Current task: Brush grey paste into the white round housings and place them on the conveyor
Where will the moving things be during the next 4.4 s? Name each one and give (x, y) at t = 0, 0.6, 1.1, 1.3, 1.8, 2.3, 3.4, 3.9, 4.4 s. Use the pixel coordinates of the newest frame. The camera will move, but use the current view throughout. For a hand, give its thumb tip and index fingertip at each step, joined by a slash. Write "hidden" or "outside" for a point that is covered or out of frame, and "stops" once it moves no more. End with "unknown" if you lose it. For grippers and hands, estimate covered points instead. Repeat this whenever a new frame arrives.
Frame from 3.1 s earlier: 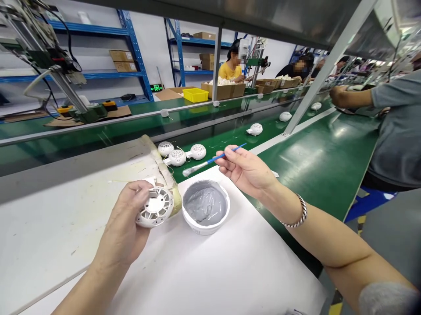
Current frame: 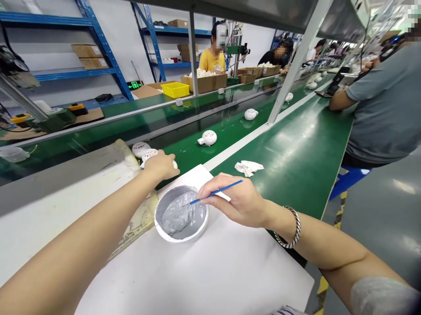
blue-handled paintbrush: (212, 193) (203, 191) (213, 189) (222, 184) (201, 178) (203, 180) (183, 202) (190, 191) (176, 224)
white round housing: (170, 164) (109, 176) (117, 191) (124, 194) (122, 199) (113, 213) (141, 217) (140, 220) (143, 265)
left hand: (180, 166)/(174, 160) (104, 179)/(94, 163) (141, 209)/(108, 175) (146, 213)/(118, 177) (121, 197)/(120, 174) (91, 181)/(113, 186) (115, 195)/(139, 193) (113, 196)/(139, 195) (88, 217)/(159, 221)
right hand: (202, 200)/(202, 201) (193, 197)/(199, 196) (205, 194)/(205, 193) (209, 191)/(210, 190) (208, 166)/(212, 171) (208, 169)/(212, 174) (177, 209)/(183, 212) (183, 196)/(198, 193) (122, 263)/(152, 233)

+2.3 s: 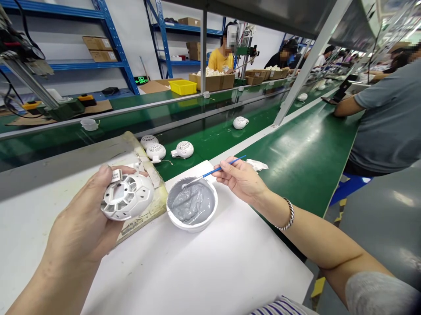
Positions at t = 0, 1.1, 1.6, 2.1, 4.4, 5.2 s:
blue-handled paintbrush: (214, 171) (204, 183) (215, 171) (197, 203) (225, 174) (213, 178)
white round housing: (128, 196) (148, 205) (147, 208) (152, 248) hidden hidden
white round housing: (184, 150) (184, 150) (184, 150) (184, 150) (184, 150) (157, 160)
left hand: (114, 163)/(131, 170) (136, 177)/(154, 179) (135, 177)/(154, 181) (117, 192)/(176, 203) (144, 173)/(145, 166) unknown
right hand: (220, 161)/(222, 166) (198, 190)/(205, 191) (209, 175)/(223, 173) (154, 229)/(173, 211) (214, 179)/(211, 178) (204, 182)/(207, 179)

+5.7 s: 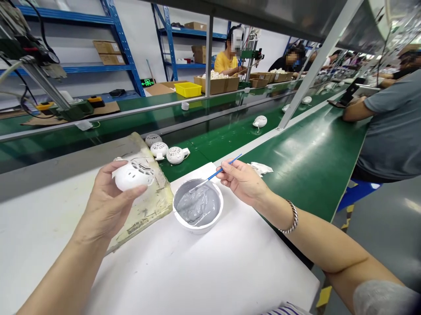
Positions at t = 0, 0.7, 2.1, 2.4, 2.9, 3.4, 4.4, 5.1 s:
blue-handled paintbrush: (216, 173) (222, 170) (194, 170) (204, 169) (245, 170) (224, 192) (216, 172) (222, 173)
white round housing: (134, 175) (135, 185) (139, 205) (140, 206) hidden hidden hidden hidden
white round housing: (176, 155) (176, 155) (176, 155) (176, 155) (176, 155) (176, 155) hidden (137, 186)
left hand: (145, 186)/(124, 163) (145, 191)/(131, 166) (144, 196)/(136, 182) (148, 200)/(135, 184) unknown
right hand: (221, 162)/(222, 166) (226, 162)/(229, 164) (187, 168)/(200, 165) (197, 167)/(208, 165) (231, 174)/(236, 173) (212, 199)/(213, 204) (224, 159)/(225, 167) (227, 163)/(230, 168)

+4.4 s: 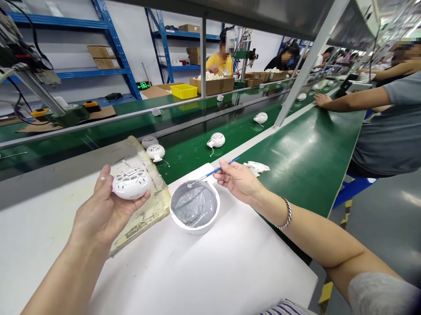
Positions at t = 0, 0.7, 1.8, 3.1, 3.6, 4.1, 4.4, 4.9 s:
blue-handled paintbrush: (212, 173) (218, 174) (183, 160) (238, 176) (225, 190) (222, 181) (216, 173) (217, 174)
white round housing: hidden (131, 190) (134, 214) hidden hidden hidden hidden hidden
white round housing: (217, 140) (217, 140) (217, 140) (217, 140) (175, 159) (153, 150) (119, 169) (119, 183)
right hand: (219, 160)/(221, 167) (222, 163)/(226, 168) (186, 147)/(197, 151) (226, 181)/(233, 179) (215, 197)/(215, 199) (216, 184)/(222, 182) (220, 163)/(225, 167) (218, 170)/(223, 168)

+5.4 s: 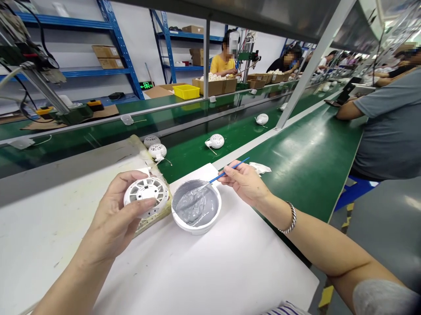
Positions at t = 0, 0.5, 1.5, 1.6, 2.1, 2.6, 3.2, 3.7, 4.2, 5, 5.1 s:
blue-handled paintbrush: (221, 175) (213, 166) (217, 190) (192, 179) (230, 158) (208, 222) (202, 229) (243, 193) (245, 176) (220, 185) (220, 184)
white round housing: hidden hidden hidden hidden (114, 248) (149, 255) (150, 228) hidden hidden hidden hidden
white round housing: (216, 141) (216, 141) (216, 141) (216, 141) (216, 141) (216, 141) (216, 141) (216, 141) (216, 141) (128, 155) (126, 157)
left hand: (157, 197)/(144, 178) (140, 178)/(145, 182) (136, 182)/(147, 187) (132, 185)/(146, 189) (127, 190)/(156, 200) (146, 207)/(168, 212) (168, 223)/(151, 197) unknown
right hand: (224, 166)/(229, 170) (218, 156)/(222, 160) (204, 201)/(217, 201) (197, 165)/(209, 170) (221, 158)/(213, 159) (183, 229)/(173, 230) (188, 232)/(171, 226) (227, 187)/(212, 186) (226, 181)/(221, 178) (210, 192)/(211, 194) (210, 191)/(212, 191)

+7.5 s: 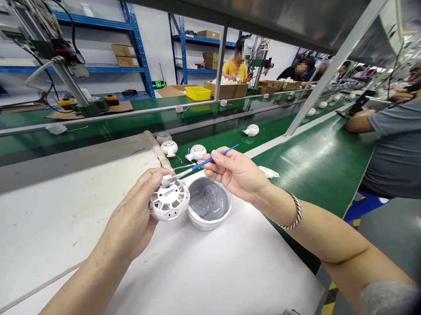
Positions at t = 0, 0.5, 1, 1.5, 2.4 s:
blue-handled paintbrush: (201, 164) (256, 190) (208, 166) (222, 210) (217, 211)
white round housing: hidden (170, 202) (172, 205) (184, 250) (179, 205)
right hand: (210, 151)/(214, 155) (224, 196)/(234, 201) (222, 147)/(223, 158) (198, 225)/(200, 224) (208, 215)/(188, 204)

